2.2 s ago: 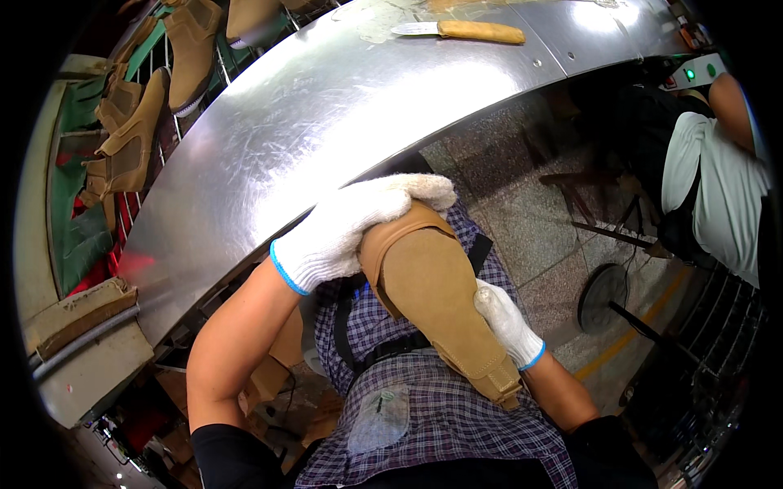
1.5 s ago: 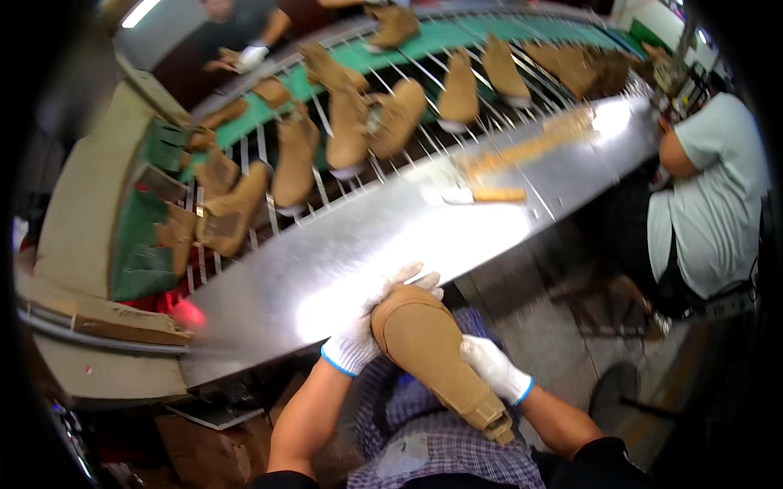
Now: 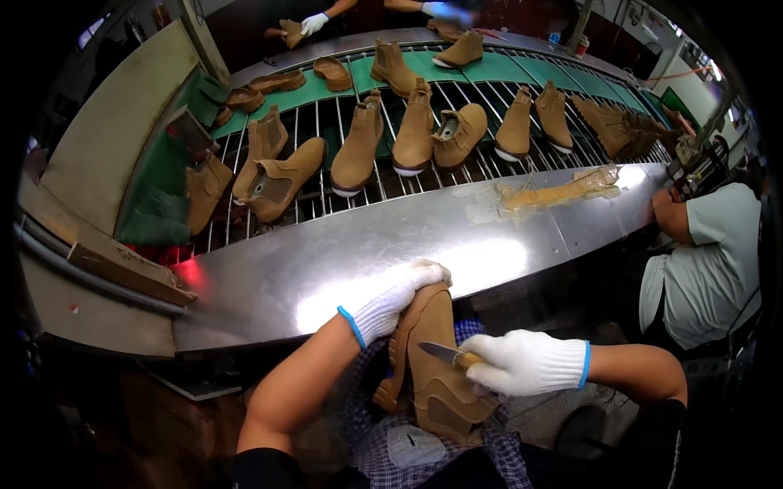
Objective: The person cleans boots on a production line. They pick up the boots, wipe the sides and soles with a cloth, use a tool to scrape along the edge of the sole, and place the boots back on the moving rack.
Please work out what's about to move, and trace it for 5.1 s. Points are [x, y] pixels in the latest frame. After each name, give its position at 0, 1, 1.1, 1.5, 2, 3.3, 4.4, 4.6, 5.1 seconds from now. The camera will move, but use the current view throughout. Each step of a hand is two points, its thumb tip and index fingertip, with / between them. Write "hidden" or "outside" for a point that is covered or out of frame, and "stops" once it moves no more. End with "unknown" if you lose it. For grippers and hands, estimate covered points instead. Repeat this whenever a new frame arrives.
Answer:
tan boot with lugged sole: [434, 364] [400, 365] [386, 360] [379, 359] [366, 365] [346, 250] [382, 262] [371, 266] [418, 249]
wooden-handled knife: [459, 357] [434, 348] [414, 358] [404, 337] [483, 265] [458, 270] stops
left hand: [444, 273]/[451, 281] [380, 275]/[401, 284] [370, 274]/[387, 282] [367, 286]/[376, 286] [352, 302]/[356, 287] [329, 316]/[298, 235] [364, 333]/[330, 259] [363, 330]/[324, 261] [394, 296]/[370, 241]
right hand: [468, 368]/[472, 361] [440, 371]/[435, 350] [415, 380]/[415, 352] [410, 353]/[413, 318] [441, 296]/[450, 263] [379, 277]/[372, 184] [470, 221]/[432, 189] [442, 240]/[407, 200] [440, 256]/[425, 222]

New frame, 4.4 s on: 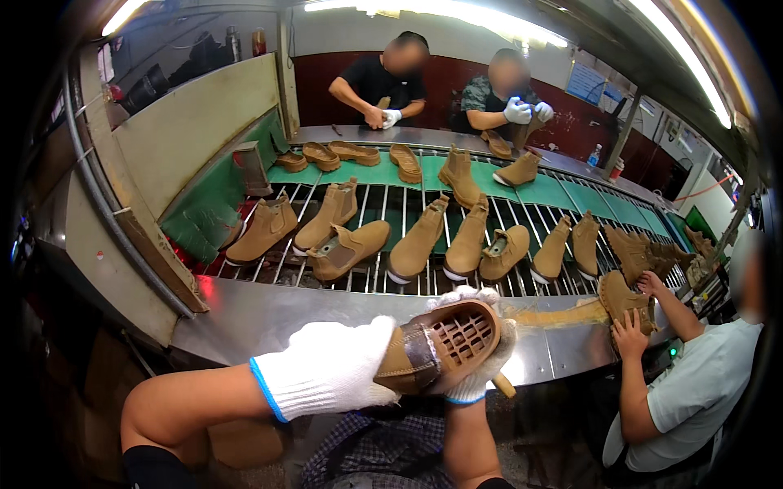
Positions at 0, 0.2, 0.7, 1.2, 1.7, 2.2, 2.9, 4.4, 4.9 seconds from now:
tan boot with lugged sole: [428, 348] [422, 349] [463, 345] [468, 369] [448, 418] [438, 440] [408, 447] [375, 453] [380, 455]
left hand: [397, 400]/[384, 334] [397, 397]/[380, 334] [433, 376]/[425, 330] [443, 409]/[443, 347] [436, 465]/[444, 423] [427, 479]/[439, 470] outside [386, 442]/[376, 430] [395, 448]/[361, 424]
right hand: [505, 331]/[481, 300] [484, 342]/[463, 305] [480, 353]/[473, 325] [491, 384]/[491, 356] [477, 454]/[498, 430] [471, 475]/[487, 444] [441, 481]/[454, 457] [405, 439]/[409, 451] [404, 442]/[432, 453]

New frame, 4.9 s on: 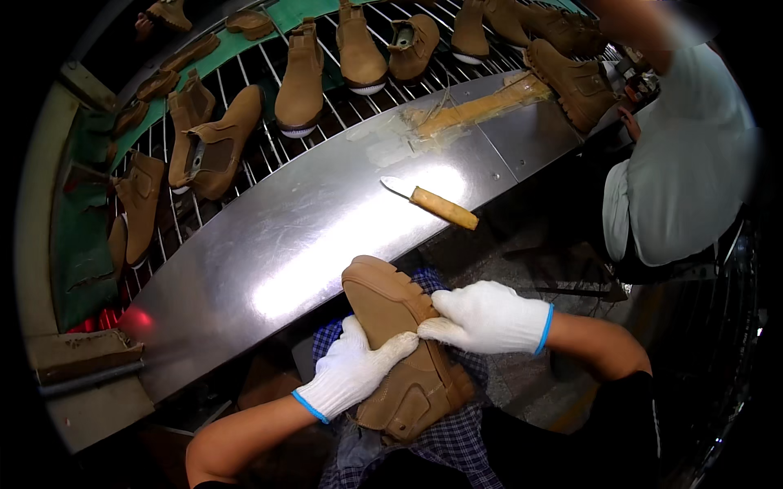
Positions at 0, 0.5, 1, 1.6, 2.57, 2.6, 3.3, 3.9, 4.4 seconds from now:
tan boot with lugged sole: [404, 352] [403, 349] [403, 357] [400, 361] [397, 367] [397, 367] [222, 216] [247, 272] [260, 303]
wooden-handled knife: [433, 204] [433, 204] [433, 204] [433, 204] [433, 204] [433, 204] [419, 196] [390, 225] [309, 282]
left hand: [414, 338]/[360, 324] [417, 337]/[364, 322] [408, 347]/[364, 318] [409, 361]/[365, 317] [404, 371]/[363, 323] [404, 371]/[363, 323] [253, 301]/[173, 236] [210, 293]/[171, 226] [269, 341]/[197, 294]
right hand: [421, 329]/[454, 317] [399, 308]/[452, 315] [412, 319]/[438, 329] [419, 339]/[445, 344] [437, 398]/[444, 359] [434, 401]/[443, 361] [428, 229]/[427, 197] [356, 277]/[352, 239] [277, 334]/[286, 307]

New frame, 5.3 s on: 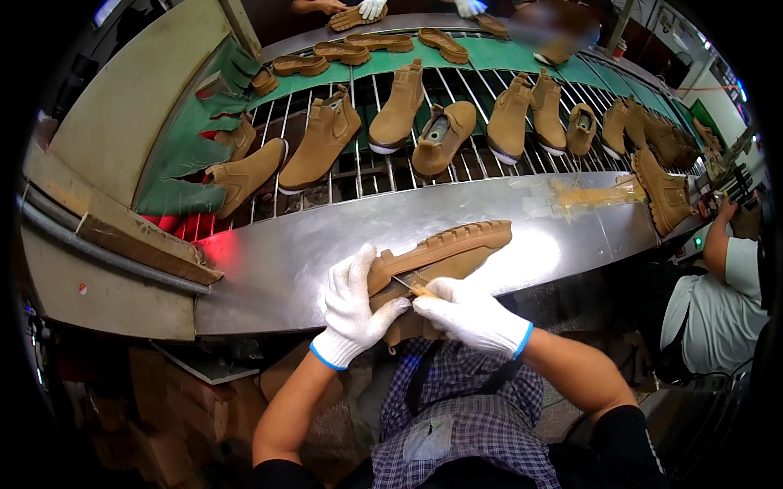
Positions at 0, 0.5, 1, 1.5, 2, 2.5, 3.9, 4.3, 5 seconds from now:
tan boot with lugged sole: [428, 271] [429, 275] [430, 275] [432, 275] [435, 273] [440, 268] [398, 290] [377, 218] [458, 209]
wooden-handled knife: [418, 290] [449, 283] [459, 288] [465, 277] [485, 267] [476, 267] [565, 248] stops
left hand: [400, 302]/[370, 250] [400, 305]/[389, 275] [396, 302]/[394, 277] [407, 297]/[408, 257] [406, 295]/[410, 257] [436, 300]/[417, 236] [385, 337]/[328, 304] [366, 231]/[308, 189] [464, 228]/[430, 166]
right hand: [417, 307]/[429, 305] [444, 301]/[450, 290] [461, 313]/[476, 294] [465, 300]/[478, 282] [485, 289]/[498, 271] [475, 284]/[488, 278] [480, 261]/[475, 205] [427, 245]/[428, 210] [480, 159]/[469, 127]

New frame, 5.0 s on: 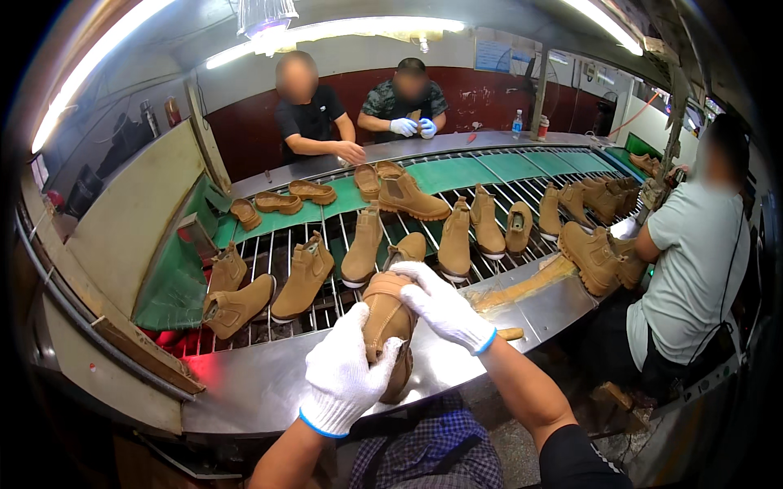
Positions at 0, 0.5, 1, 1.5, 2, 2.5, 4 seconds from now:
tan boot with lugged sole: [389, 330] [410, 334] [403, 337] [333, 328] [329, 329] [306, 325] [480, 187]
left hand: [392, 342]/[362, 305] [427, 375]/[405, 334] [397, 365]/[375, 319] [312, 319]/[290, 295] [315, 329]/[288, 294] [295, 323]/[265, 300] [292, 393]/[282, 378]
right hand: [401, 292]/[396, 267] [432, 319]/[430, 290] [410, 293]/[402, 279] [361, 344]/[363, 316] [343, 320]/[362, 324] [337, 380]/[350, 326] [360, 393]/[352, 377]

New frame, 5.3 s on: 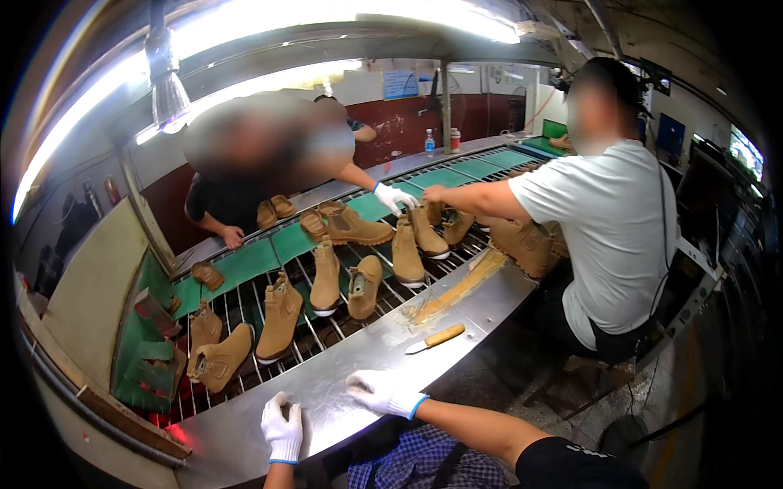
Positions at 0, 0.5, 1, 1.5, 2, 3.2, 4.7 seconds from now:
tan boot without outsole: [458, 225] [458, 225] [459, 219] [479, 265] [486, 292] [486, 292] hidden
tan boot without outsole: [407, 253] [407, 253] [407, 253] [407, 253] [407, 253] [220, 452] [183, 386]
left hand: [296, 408]/[284, 398] [305, 425]/[293, 414] [299, 444]/[286, 431] [303, 439]/[292, 427] [304, 431]/[293, 419] [253, 478]/[218, 473] [198, 302]/[186, 292]
right hand: [349, 391]/[351, 381] [446, 280]/[456, 269] [439, 232]/[472, 222] [493, 276]/[496, 260] [410, 242]/[425, 216] [278, 480]/[252, 461] [349, 282]/[360, 270]

